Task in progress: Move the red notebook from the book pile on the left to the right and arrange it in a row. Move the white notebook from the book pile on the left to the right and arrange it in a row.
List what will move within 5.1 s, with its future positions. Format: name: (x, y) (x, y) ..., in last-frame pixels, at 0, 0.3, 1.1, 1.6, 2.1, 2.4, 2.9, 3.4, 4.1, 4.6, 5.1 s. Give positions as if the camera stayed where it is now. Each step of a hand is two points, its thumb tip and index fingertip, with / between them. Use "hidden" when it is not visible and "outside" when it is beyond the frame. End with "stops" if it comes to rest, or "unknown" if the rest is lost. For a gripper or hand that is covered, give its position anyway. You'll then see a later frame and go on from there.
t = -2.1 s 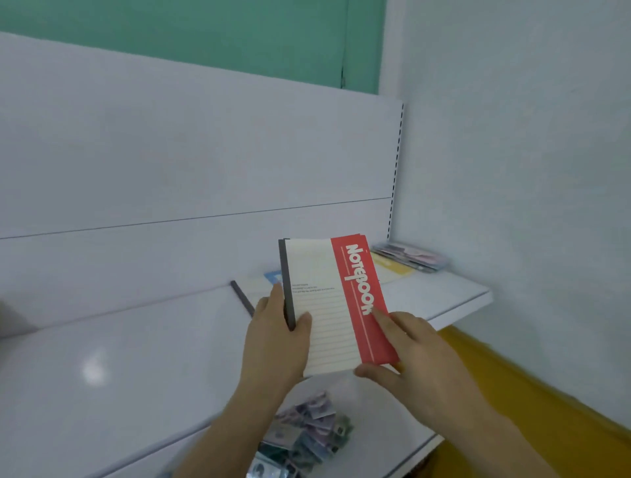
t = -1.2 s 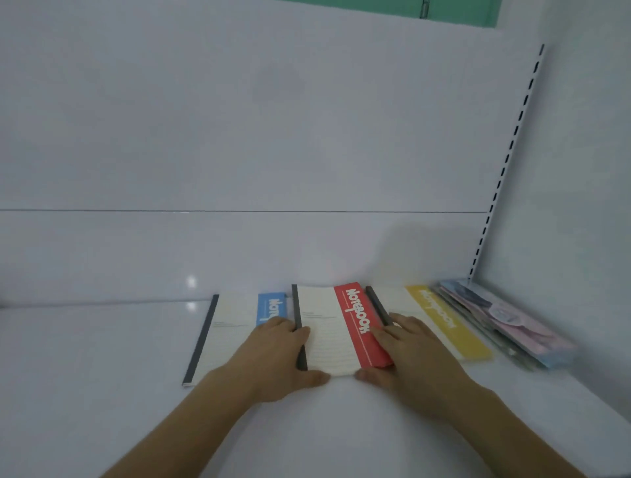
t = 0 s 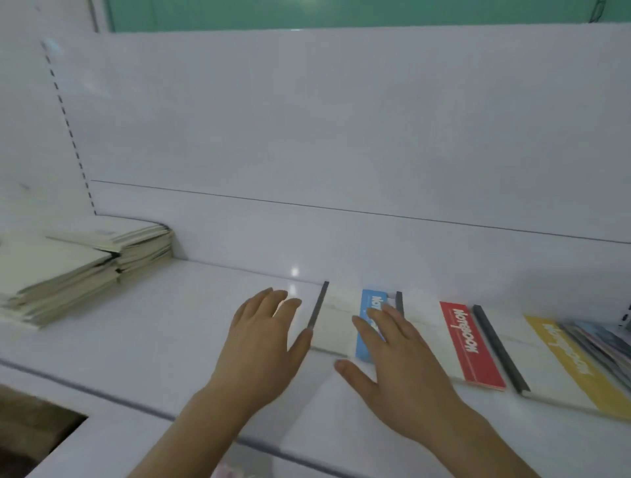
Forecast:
plain cream notebook: (44, 261) (44, 261) (63, 263) (39, 244) (25, 237) (10, 253) (10, 248) (40, 211) hidden hidden hidden
plain cream notebook: hidden hidden hidden hidden hidden (52, 270) outside (28, 250) (254, 297) (278, 308) (270, 305)
left hand: (309, 327)/(299, 298) (125, 332)/(124, 292) outside outside outside outside outside outside (207, 275)/(215, 268) (247, 288)/(245, 286) (227, 326)/(236, 299)
right hand: (339, 356)/(352, 304) (145, 353)/(193, 294) outside/(18, 262) outside outside outside/(11, 275) outside outside (238, 301)/(246, 291) (275, 304)/(286, 309) (245, 328)/(281, 302)

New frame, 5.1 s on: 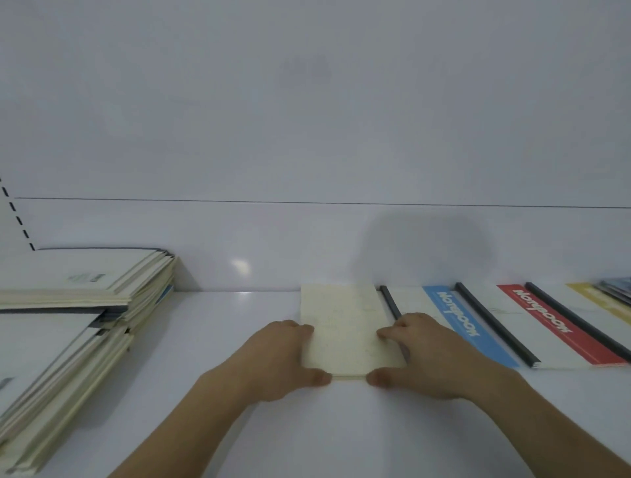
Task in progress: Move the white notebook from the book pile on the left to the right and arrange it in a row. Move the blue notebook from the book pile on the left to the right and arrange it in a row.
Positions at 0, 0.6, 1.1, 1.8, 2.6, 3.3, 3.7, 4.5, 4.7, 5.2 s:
blue-striped notebook: (35, 350) (35, 350) (35, 350) (82, 345) (84, 271) outside outside hidden hidden hidden
blue-striped notebook: hidden hidden hidden hidden outside outside outside (180, 424) (373, 437) (534, 365)
left hand: (331, 374)/(310, 333) (325, 372)/(309, 330) (180, 350)/(181, 328) outside outside outside outside (180, 414)/(184, 386) (320, 410)/(336, 386) (462, 353)/(459, 317)
right hand: (367, 372)/(374, 325) (370, 367)/(372, 319) (227, 395)/(240, 327) outside outside outside outside (313, 477)/(317, 447) outside/(464, 456) (599, 462)/(573, 379)

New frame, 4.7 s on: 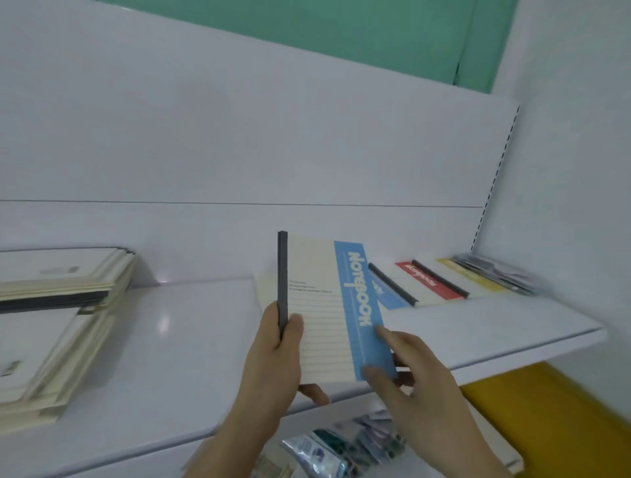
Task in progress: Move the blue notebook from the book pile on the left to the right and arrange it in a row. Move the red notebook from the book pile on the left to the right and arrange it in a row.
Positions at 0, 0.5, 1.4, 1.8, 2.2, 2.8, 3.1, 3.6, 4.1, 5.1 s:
blue-striped notebook: (330, 309) (404, 285) (369, 287) (367, 288) (366, 288) (357, 286) stops
red-striped notebook: (30, 350) (30, 350) (30, 350) (30, 350) (30, 350) (30, 350) (30, 350) (30, 350) outside outside
left hand: (297, 314)/(305, 301) (372, 287)/(369, 266) (378, 312)/(346, 304) (366, 312)/(340, 303) (366, 309)/(345, 294) (316, 308)/(299, 291) (185, 362)/(165, 348) outside outside outside
right hand: (365, 362)/(374, 321) (437, 325)/(428, 295) (404, 302)/(389, 291) (399, 301)/(388, 290) (401, 300)/(389, 290) (356, 315)/(336, 287) (248, 376)/(232, 324) outside/(7, 333) outside outside

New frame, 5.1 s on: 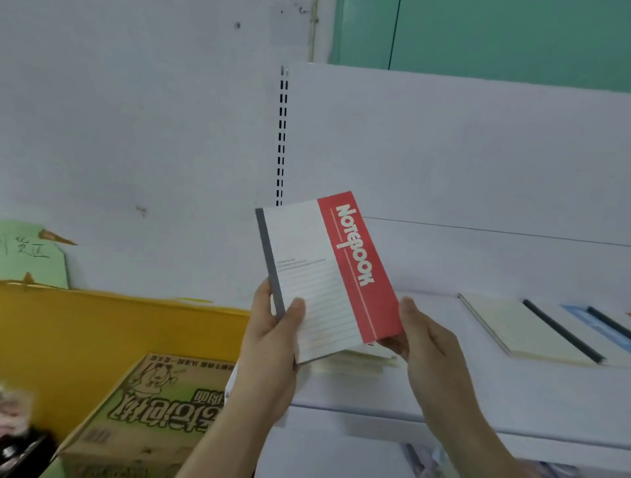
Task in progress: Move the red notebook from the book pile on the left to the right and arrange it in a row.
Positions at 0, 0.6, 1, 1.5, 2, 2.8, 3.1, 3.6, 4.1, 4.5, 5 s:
red-striped notebook: (327, 278) (255, 292) (271, 292) hidden hidden hidden hidden hidden hidden hidden hidden
red-striped notebook: hidden (353, 296) (352, 288) (427, 320) outside outside outside outside outside stops
left hand: (303, 301)/(292, 271) (228, 313)/(217, 284) (267, 317)/(263, 284) (394, 328)/(400, 298) outside outside outside outside outside outside outside/(613, 334)
right hand: (407, 301)/(370, 311) (397, 298)/(391, 302) (415, 306)/(395, 307) (501, 361)/(481, 341) outside outside outside outside outside outside outside

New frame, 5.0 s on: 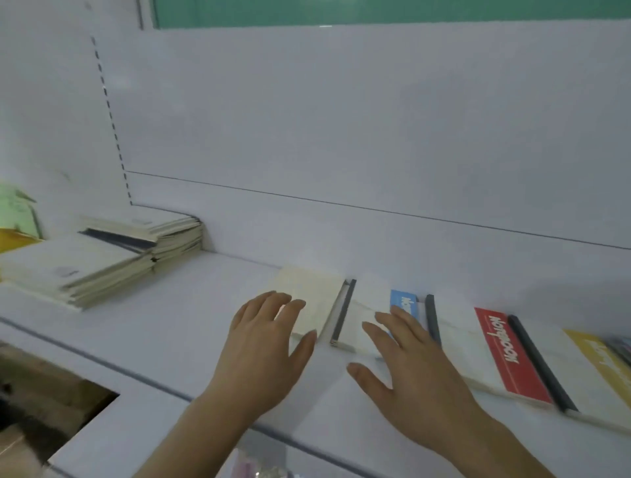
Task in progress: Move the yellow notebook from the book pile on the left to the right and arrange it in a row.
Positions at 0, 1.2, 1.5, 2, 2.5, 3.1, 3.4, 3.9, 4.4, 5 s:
yellow-striped notebook: (69, 259) (75, 258) (79, 252) (47, 205) (38, 229) (20, 227) (22, 202) hidden hidden hidden
yellow-striped notebook: hidden hidden hidden outside outside outside outside outside (85, 342) (520, 412)
left hand: (312, 331)/(301, 303) (18, 270)/(39, 236) (9, 254)/(34, 258) outside/(3, 197) outside outside outside (19, 285)/(22, 240) (143, 346)/(151, 282) (488, 426)/(480, 332)
right hand: (357, 360)/(361, 311) (7, 265)/(53, 269) (11, 248)/(46, 266) outside (8, 263)/(76, 257) (10, 191)/(34, 233) (18, 239)/(6, 271) (32, 307)/(30, 326) outside/(190, 418) outside

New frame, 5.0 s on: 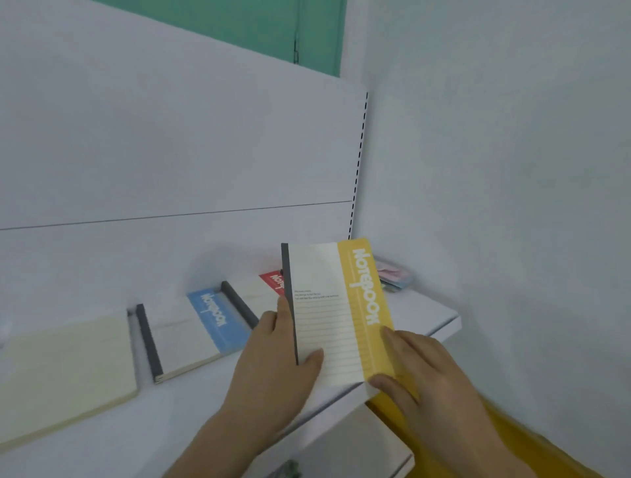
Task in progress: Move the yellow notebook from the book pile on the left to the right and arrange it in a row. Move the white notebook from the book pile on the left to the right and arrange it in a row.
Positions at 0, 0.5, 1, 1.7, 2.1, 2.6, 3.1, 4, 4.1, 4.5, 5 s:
yellow-striped notebook: (335, 313) (355, 267) (340, 278) (338, 278) (342, 278) (342, 278) hidden hidden hidden hidden hidden
left hand: (320, 337)/(292, 283) (357, 300)/(330, 266) (347, 300)/(318, 293) (345, 302)/(315, 285) (340, 284)/(314, 261) (263, 323)/(223, 314) unknown
right hand: (375, 374)/(386, 331) (384, 291)/(381, 277) (365, 288)/(357, 286) (362, 298)/(357, 287) (356, 285)/(348, 274) (304, 327)/(277, 291) unknown

